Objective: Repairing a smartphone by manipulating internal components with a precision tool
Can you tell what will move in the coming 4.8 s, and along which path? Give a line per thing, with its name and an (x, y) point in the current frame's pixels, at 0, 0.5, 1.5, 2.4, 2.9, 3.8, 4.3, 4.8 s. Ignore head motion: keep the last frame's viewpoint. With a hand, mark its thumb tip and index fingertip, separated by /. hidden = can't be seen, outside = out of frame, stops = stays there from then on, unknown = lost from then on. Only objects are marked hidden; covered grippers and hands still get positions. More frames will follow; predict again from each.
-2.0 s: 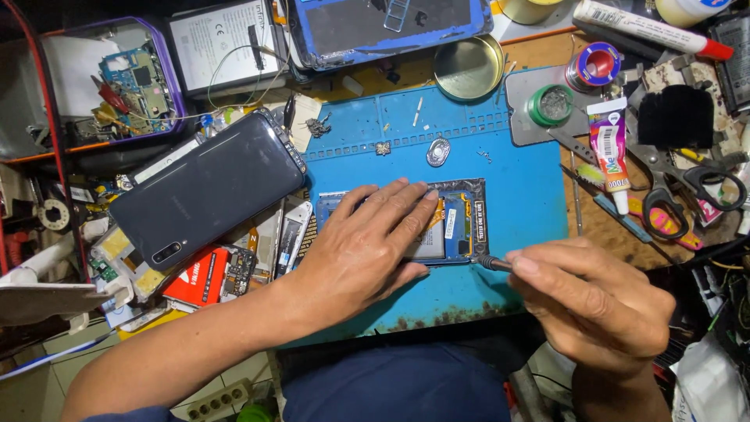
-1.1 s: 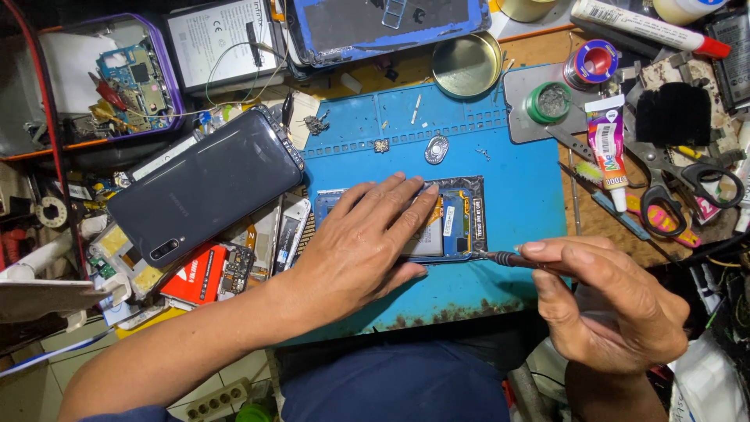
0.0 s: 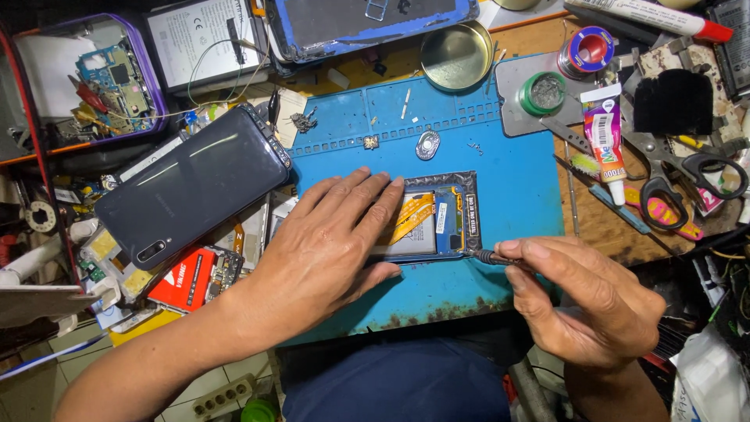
precision screwdriver: (504, 259) (509, 261) (506, 227) (508, 230) (505, 233) (497, 233) (494, 233) (355, 137)
left hand: (399, 269)/(400, 182) (369, 269)/(370, 183) (369, 271)/(362, 184) (370, 271)/(365, 183) (370, 272)/(362, 184) (366, 276)/(358, 187) stops
right hand: (513, 265)/(530, 251) (522, 265)/(553, 251) (525, 222)/(544, 208) (506, 243)/(522, 203) (500, 242)/(518, 215) (519, 244)/(523, 198) (497, 232)/(508, 202) (337, 142)/(322, 125)

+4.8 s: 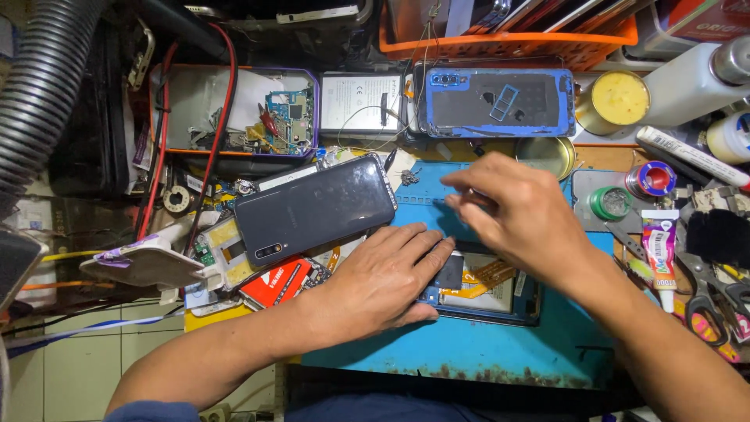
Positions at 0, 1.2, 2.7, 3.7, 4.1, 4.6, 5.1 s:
precision screwdriver: (471, 199) (497, 219) (493, 217) (485, 226) stops
small magnet with a clump of screws: (409, 178) (443, 227) stops
left hand: (434, 319)/(451, 242) (440, 225)/(438, 218) (441, 230)/(447, 215) (438, 224)/(447, 210) (437, 223)/(447, 210) (437, 227)/(441, 211) (440, 234)/(438, 224)
right hand: (454, 199)/(446, 183) (459, 226)/(449, 217) (458, 224)/(458, 222) (452, 235)/(448, 219) (455, 231)/(444, 220) (453, 235)/(447, 217) (449, 228)/(445, 222)

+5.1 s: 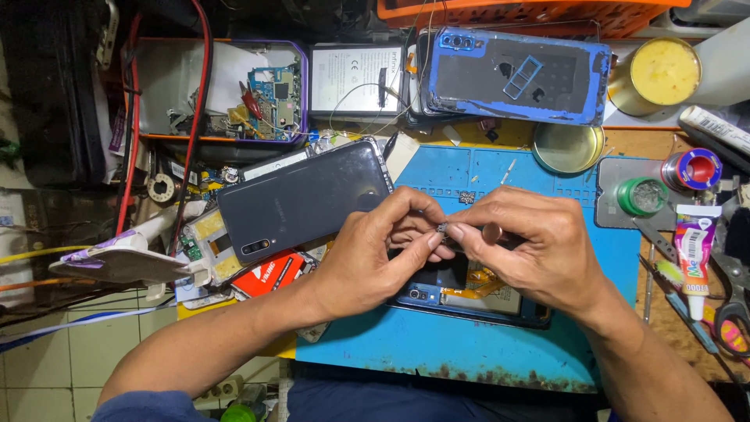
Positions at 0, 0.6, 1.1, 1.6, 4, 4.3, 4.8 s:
precision screwdriver: (493, 234) (504, 232) (503, 231) (498, 232) (597, 185) (550, 191) (464, 193)
small magnet with a clump of screws: (444, 230) (446, 230) (443, 230) (444, 229) (429, 200) stops
left hand: (439, 238)/(437, 226) (429, 234)/(432, 222) (438, 232)/(435, 222) (436, 237)/(434, 218) (372, 394)/(369, 399) (388, 216)/(367, 139) (363, 235)/(349, 143)
right hand: (451, 231)/(446, 223) (454, 237)/(459, 226) (456, 232)/(452, 225) (442, 245)/(450, 219) (562, 178)/(583, 170) (532, 186)/(524, 161) (455, 195)/(442, 164)

